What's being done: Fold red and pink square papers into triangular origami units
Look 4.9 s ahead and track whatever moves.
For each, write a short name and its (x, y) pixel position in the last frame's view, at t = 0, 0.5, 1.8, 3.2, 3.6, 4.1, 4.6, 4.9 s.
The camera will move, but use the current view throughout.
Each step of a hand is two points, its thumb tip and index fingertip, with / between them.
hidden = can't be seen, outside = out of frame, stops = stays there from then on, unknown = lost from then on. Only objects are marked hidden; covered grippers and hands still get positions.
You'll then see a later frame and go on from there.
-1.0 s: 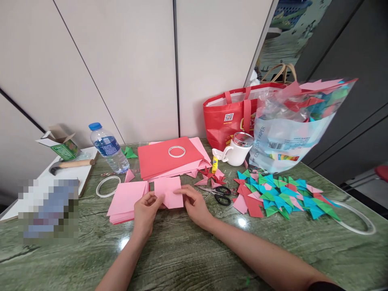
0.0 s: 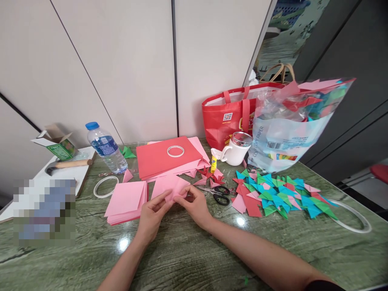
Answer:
pink paper folded into a triangle: (177, 190) (177, 190) (175, 198) (171, 195) (174, 194) (175, 195) (176, 195) (175, 192)
left hand: (174, 202)/(172, 191) (174, 202)/(172, 192) (172, 205)/(170, 194) (166, 198)/(164, 188) (174, 204)/(171, 188) stops
right hand: (175, 197)/(181, 196) (175, 197)/(181, 197) (182, 189)/(183, 186) (169, 210)/(171, 207) (175, 198)/(176, 202) (176, 198)/(180, 200) (176, 197)/(180, 199) (175, 199)/(176, 198)

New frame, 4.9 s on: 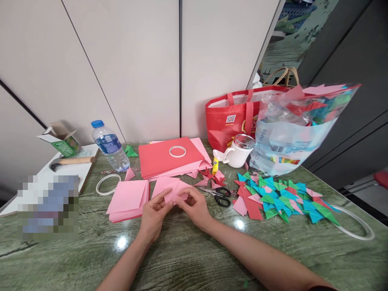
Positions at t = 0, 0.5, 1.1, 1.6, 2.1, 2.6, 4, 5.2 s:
pink paper folded into a triangle: (177, 192) (178, 191) (177, 191) (174, 192) (175, 200) (174, 198) (176, 193) (175, 194)
left hand: (175, 203)/(172, 189) (175, 202)/(172, 187) (175, 203)/(173, 190) (172, 201)/(169, 187) (171, 200)/(169, 187) (168, 197)/(168, 189) (176, 201)/(175, 189) (176, 204)/(174, 188)
right hand: (177, 199)/(178, 198) (177, 198)/(174, 197) (174, 204)/(183, 181) (180, 197)/(185, 179) (181, 195)/(182, 191) (183, 194)/(175, 194) (176, 199)/(182, 197) (177, 199)/(181, 197)

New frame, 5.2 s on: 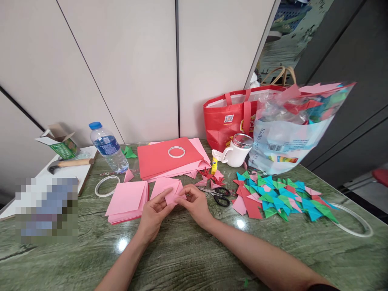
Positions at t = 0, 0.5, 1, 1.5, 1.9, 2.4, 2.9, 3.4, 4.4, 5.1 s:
left hand: (175, 205)/(173, 188) (175, 205)/(172, 189) (174, 200)/(172, 205) (175, 201)/(168, 207) (175, 201)/(168, 208) (176, 203)/(170, 206) (177, 203)/(172, 207) (179, 204)/(175, 207) (178, 203)/(177, 204) (175, 203)/(168, 182)
right hand: (176, 199)/(180, 197) (175, 200)/(179, 197) (175, 200)/(178, 198) (175, 200)/(177, 195) (175, 201)/(177, 195) (176, 199)/(178, 196) (176, 199)/(173, 196) (178, 201)/(170, 196) (179, 199)/(173, 191) (179, 201)/(182, 198)

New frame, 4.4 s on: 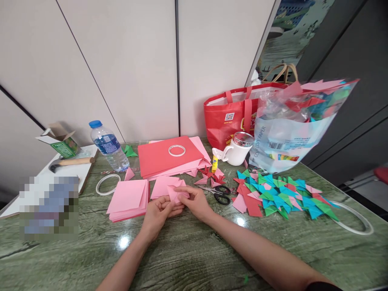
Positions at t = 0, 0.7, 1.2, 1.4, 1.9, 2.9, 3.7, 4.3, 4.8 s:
left hand: (178, 201)/(177, 202) (176, 201)/(168, 181) (178, 203)/(175, 188) (178, 203)/(174, 188) (174, 200)/(168, 185) (167, 195)/(166, 186) (167, 201)/(173, 195) (171, 201)/(173, 197) (174, 200)/(172, 197)
right hand: (180, 197)/(173, 190) (179, 199)/(183, 196) (179, 199)/(175, 190) (177, 199)/(176, 187) (179, 193)/(180, 180) (179, 195)/(179, 187) (178, 201)/(176, 199) (175, 202)/(175, 197) (176, 198)/(178, 198)

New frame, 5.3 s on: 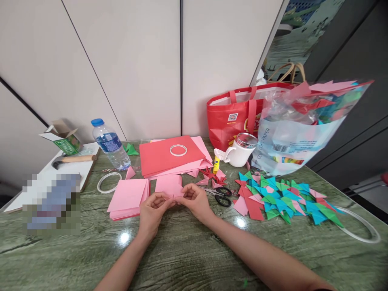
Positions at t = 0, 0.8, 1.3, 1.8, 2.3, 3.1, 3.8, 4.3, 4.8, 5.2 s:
left hand: (174, 200)/(168, 198) (177, 202)/(171, 190) (175, 200)/(169, 191) (170, 196)/(164, 182) (164, 196)/(167, 188) (173, 200)/(169, 189) (173, 200)/(172, 198) (177, 202)/(176, 198) (175, 201)/(174, 200) (174, 199)/(174, 199)
right hand: (175, 200)/(183, 194) (174, 202)/(177, 201) (175, 200)/(178, 190) (179, 196)/(180, 191) (181, 192)/(178, 191) (176, 200)/(178, 191) (177, 198)/(178, 195) (179, 196)/(178, 196) (176, 201)/(173, 193) (176, 200)/(170, 193)

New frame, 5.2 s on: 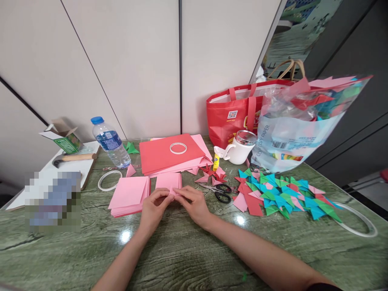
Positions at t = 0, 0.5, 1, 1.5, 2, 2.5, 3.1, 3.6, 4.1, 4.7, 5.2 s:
pink paper folded into a triangle: (173, 194) (173, 193) (176, 194) (178, 199) (180, 196) (202, 172) stops
pink square paper: (167, 181) (167, 181) (167, 181) (167, 181) (167, 181) (168, 183) (168, 184) (168, 185) (169, 187) (172, 188) (173, 188)
left hand: (175, 196)/(174, 196) (173, 196)/(174, 196) (176, 197)/(174, 194) (181, 200)/(181, 205) (176, 198)/(176, 203) (167, 193)/(167, 190) (164, 195)/(166, 185) (164, 196)/(167, 189) (165, 194)/(162, 193) (169, 201)/(174, 197) (175, 198)/(163, 177)
right hand: (176, 197)/(171, 190) (176, 198)/(171, 190) (178, 194)/(176, 195) (178, 196)/(180, 201) (175, 199)/(178, 202) (184, 187)/(184, 193) (182, 188)/(180, 186) (183, 189)/(178, 184) (183, 188)/(179, 184) (177, 200)/(176, 190) (180, 192)/(182, 189)

